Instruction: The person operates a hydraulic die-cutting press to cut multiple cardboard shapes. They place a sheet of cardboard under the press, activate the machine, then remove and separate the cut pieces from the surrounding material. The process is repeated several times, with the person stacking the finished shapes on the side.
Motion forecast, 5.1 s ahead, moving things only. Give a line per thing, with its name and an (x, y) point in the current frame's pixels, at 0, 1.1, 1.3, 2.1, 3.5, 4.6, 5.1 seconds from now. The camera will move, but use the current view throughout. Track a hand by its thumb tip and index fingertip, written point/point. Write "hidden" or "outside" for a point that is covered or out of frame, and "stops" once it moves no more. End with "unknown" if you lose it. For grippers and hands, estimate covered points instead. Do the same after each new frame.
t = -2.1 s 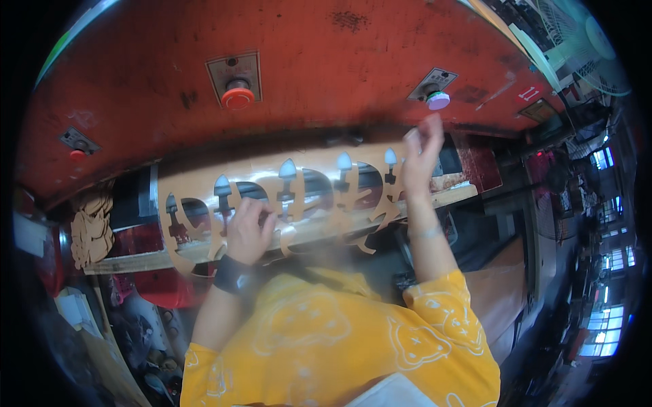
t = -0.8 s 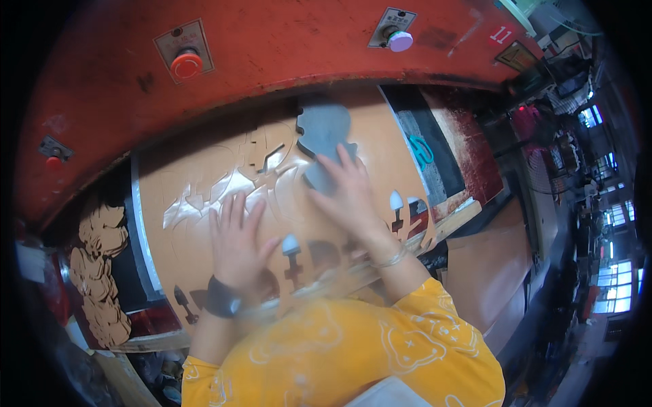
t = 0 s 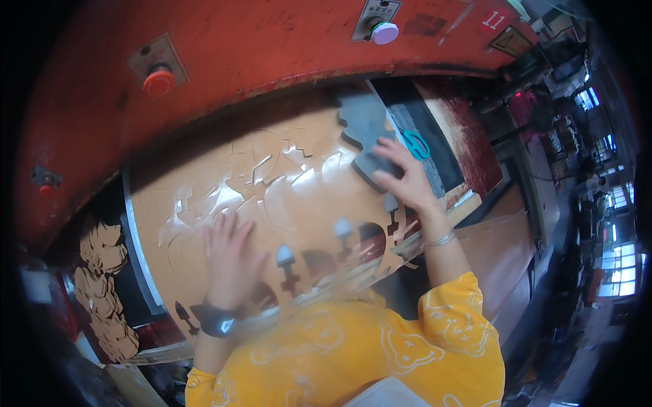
tan cardboard sheet: (270, 203) (299, 254) (300, 259) (271, 200) (311, 187) (311, 206) (307, 204)
gray metal cutting die: (367, 137) hidden hidden (366, 129) (449, 149) stops
bunch of cut cardboard shapes: hidden hidden hidden hidden (373, 182) (330, 114) (230, 71)
sliding press table with white cutting board: (280, 209) (287, 227) (284, 223) (283, 198) stops
left hand: (261, 257)/(249, 230) (265, 292)/(259, 294) (266, 291)/(258, 293) (322, 245)/(315, 238) (381, 220)/(395, 194) (323, 104)/(327, 99) (218, 33)/(226, 20)
right hand: (379, 169)/(381, 144) (414, 216)/(416, 214) (415, 216)/(416, 213) (363, 177)/(373, 142) (413, 176)/(408, 169) (371, 146)/(376, 133) (386, 160)/(382, 160)

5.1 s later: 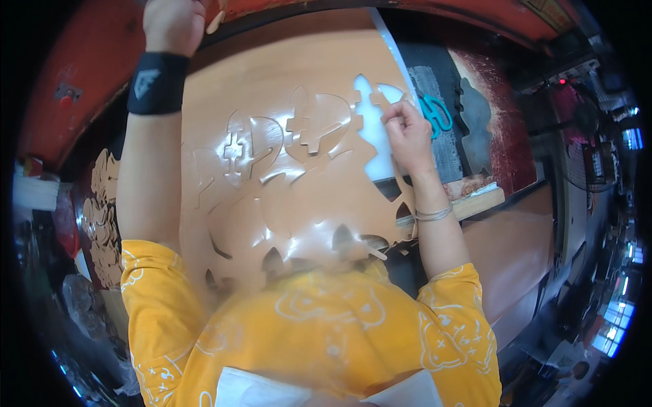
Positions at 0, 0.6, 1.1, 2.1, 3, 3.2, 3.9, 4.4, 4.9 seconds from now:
tan cardboard sheet: (290, 153) (277, 151) (278, 162) (282, 151) (269, 160) (269, 152) (254, 166) (268, 154) (252, 156)
bunch of cut cardboard shapes: (212, 16) (307, 151) (296, 95) (210, 30) (262, 173) (264, 176) (203, 91) (178, 54) (199, 193)
left hand: outside (307, 200)/(337, 171) (302, 89)/(318, 93) (155, 14)/outside (258, 220)/(280, 203) (263, 188)/(277, 175) (170, 94)/(200, 75) (124, 62)/(140, 46) (201, 210)/(213, 196)
right hand: (392, 118)/(388, 118) (389, 118)/(387, 117) (388, 123)/(383, 121) (364, 108)/(361, 106) (361, 107)/(359, 105) (362, 107)/(359, 105) (226, 118)/(243, 95) (296, 136)/(292, 134) (304, 134)/(300, 136)

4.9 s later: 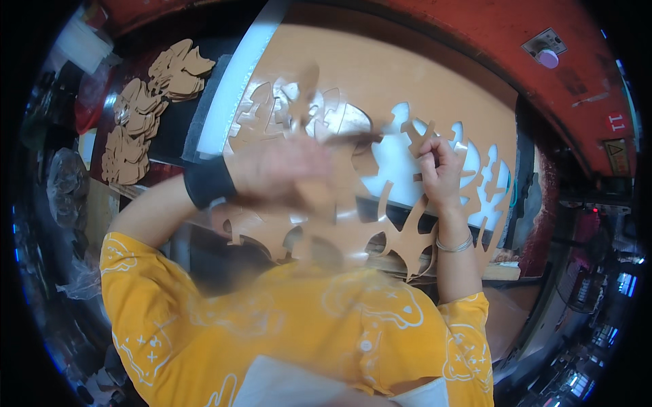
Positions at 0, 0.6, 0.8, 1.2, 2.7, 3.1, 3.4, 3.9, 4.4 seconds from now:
tan cardboard sheet: (372, 142) (374, 147) (377, 145) (373, 135) (350, 127) (354, 118) (363, 124) (350, 108) (350, 108)
bunch of cut cardboard shapes: (314, 148) (315, 146) (316, 30) (326, 34) (264, 131) (262, 121) (253, 24) outside (240, 52)
left hand: (301, 164)/(332, 160) (300, 172)/(323, 168) outside/(294, 1) outside (236, 176)/(266, 163) (253, 150)/(272, 142) outside outside (189, 42)/(225, 27)
right hand: (425, 152)/(421, 152) (425, 147)/(420, 146) (423, 151)/(419, 150) (394, 103)/(402, 74) (357, 143)/(366, 139) (356, 147)/(362, 143) (355, 152)/(359, 146) (333, 81)/(341, 55) (290, 58)/(266, 19)

